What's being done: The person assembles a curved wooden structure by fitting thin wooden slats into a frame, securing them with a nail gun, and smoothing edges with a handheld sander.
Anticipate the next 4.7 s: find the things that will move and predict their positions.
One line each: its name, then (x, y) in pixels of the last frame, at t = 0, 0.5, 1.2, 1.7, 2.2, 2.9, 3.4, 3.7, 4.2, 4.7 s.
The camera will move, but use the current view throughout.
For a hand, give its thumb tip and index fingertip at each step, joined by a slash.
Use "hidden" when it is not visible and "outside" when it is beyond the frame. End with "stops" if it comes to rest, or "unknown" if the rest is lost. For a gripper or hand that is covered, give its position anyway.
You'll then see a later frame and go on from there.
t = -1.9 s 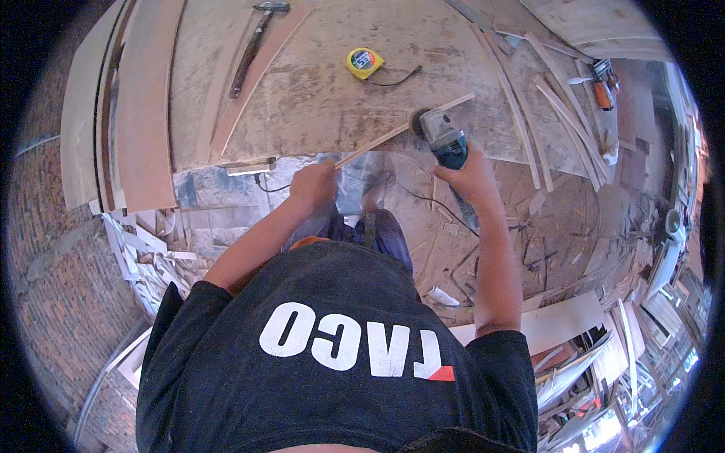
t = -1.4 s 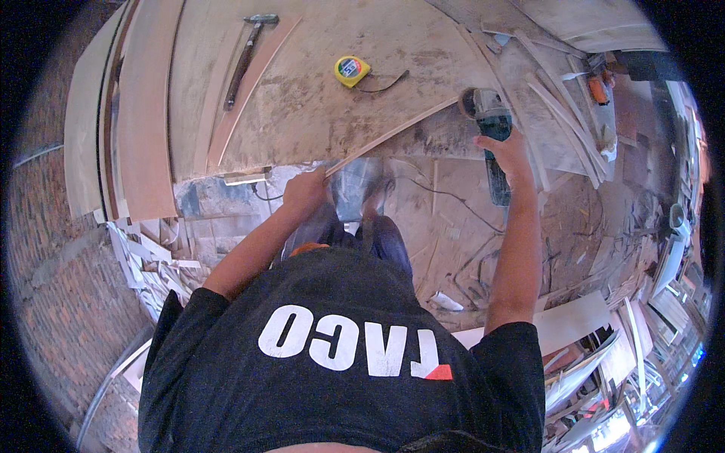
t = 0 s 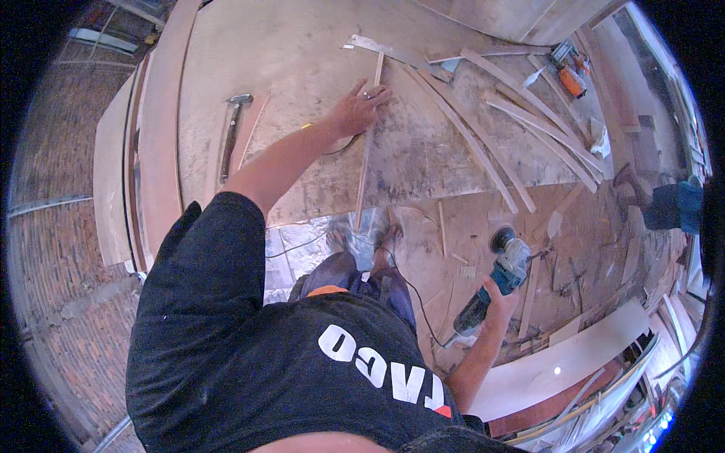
teal and grey handheld disc sander: (501, 280) (500, 279) (429, 236) (393, 223) (352, 236) (433, 183) (356, 237) (364, 228) (419, 193) (422, 195)
thin pale wooden slat: (369, 138) (388, 123) (358, 173) (352, 195) stops
left hand: (374, 118)/(388, 107) (323, 150)/(322, 145) (306, 213)/(302, 204) (302, 240)/(296, 238) (300, 246)/(296, 241) (301, 244)/(297, 240) (302, 242)/(297, 240) (302, 244)/(296, 241) (298, 247)/(296, 242) (302, 241)/(297, 239)
right hand: (487, 279)/(499, 274) (490, 276)/(502, 272) (410, 243)/(425, 229) (377, 237)/(394, 215) (344, 254)/(365, 222) (416, 196)/(432, 181) (346, 254)/(369, 225) (352, 248)/(377, 213) (409, 210)/(425, 190) (406, 214)/(422, 195)

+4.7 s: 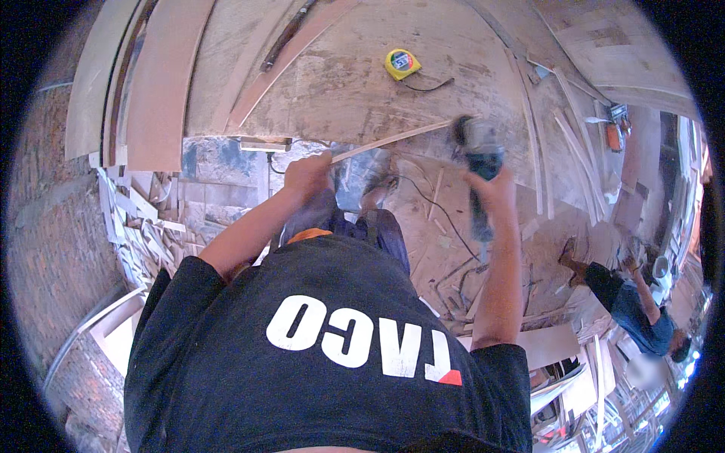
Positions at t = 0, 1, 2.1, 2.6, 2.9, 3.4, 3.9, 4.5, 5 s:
teal and grey handheld disc sander: (484, 166) (437, 171) (505, 156) (401, 183) (434, 170) (484, 160) (468, 164) (463, 161) (502, 152)
right hand: (466, 178)/(481, 166) (424, 188)/(452, 162) (486, 161)/(499, 153) (395, 202)/(417, 175) (422, 187)/(448, 166) (470, 171)/(487, 156) (456, 175)/(474, 160) (449, 177)/(475, 159) (486, 158)/(499, 150)

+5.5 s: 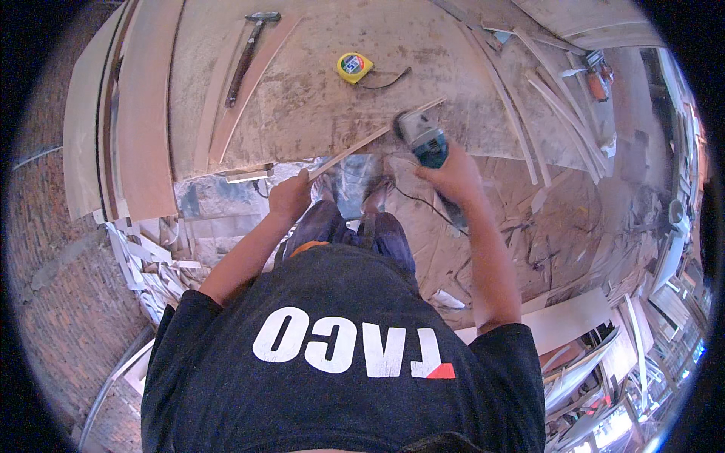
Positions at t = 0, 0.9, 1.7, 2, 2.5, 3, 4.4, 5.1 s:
teal and grey handheld disc sander: (429, 152) (373, 185) (466, 137) (507, 149) (523, 220) (532, 240) (514, 207) (514, 187)
thin pale wooden slat: (375, 135) (377, 137) (375, 135) (369, 135) (366, 95) (340, 96) (377, 119) (387, 119)
left hand: (309, 182)/(303, 179) (311, 185)/(305, 181) (311, 182)/(305, 180) (314, 179)/(303, 176) (359, 110)/(347, 86) (368, 82)/(368, 69) (352, 125)/(352, 116) (330, 145)/(316, 118)
right hand: (423, 173)/(442, 149) (371, 206)/(391, 177) (454, 148)/(469, 132) (491, 150)/(503, 147) (509, 218)/(518, 215) (522, 238)/(532, 230) (499, 207)/(509, 200) (499, 186)/(505, 182)

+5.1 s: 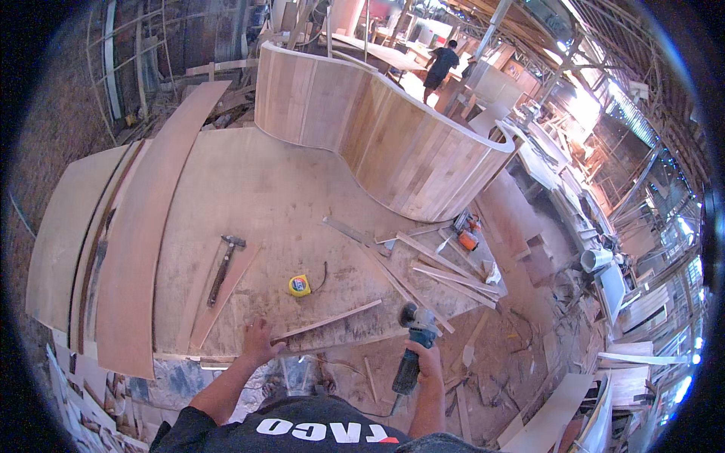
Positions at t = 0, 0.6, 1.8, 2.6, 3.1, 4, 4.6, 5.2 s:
teal and grey handheld disc sander: (419, 340) (444, 345) (369, 342) (352, 344) (378, 321) (333, 354) (372, 323) (385, 309)
left hand: (284, 346)/(272, 325) (280, 341)/(277, 333) (278, 369)/(273, 368) (276, 372)/(270, 369) (276, 370)/(268, 369) (275, 370)/(269, 367) (273, 370)/(268, 365) (269, 371)/(265, 370)
right hand: (408, 343)/(413, 340) (437, 345)/(440, 346) (362, 354)/(371, 340) (347, 357)/(359, 337) (372, 332)/(379, 317) (334, 368)/(342, 348) (367, 336)/(374, 320) (380, 320)/(387, 309)

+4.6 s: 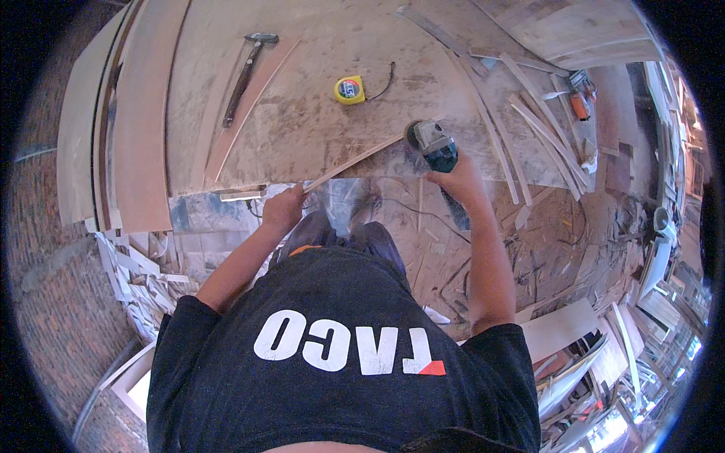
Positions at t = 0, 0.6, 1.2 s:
teal and grey handheld disc sander: (442, 160) (464, 144) (482, 154)
thin pale wooden slat: (369, 153) (373, 148) (338, 122)
left hand: (305, 197)/(300, 190) (300, 198)/(296, 196) (289, 189)/(280, 187)
right hand: (430, 176)/(446, 155) (452, 158)/(465, 144) (515, 151)/(485, 141)

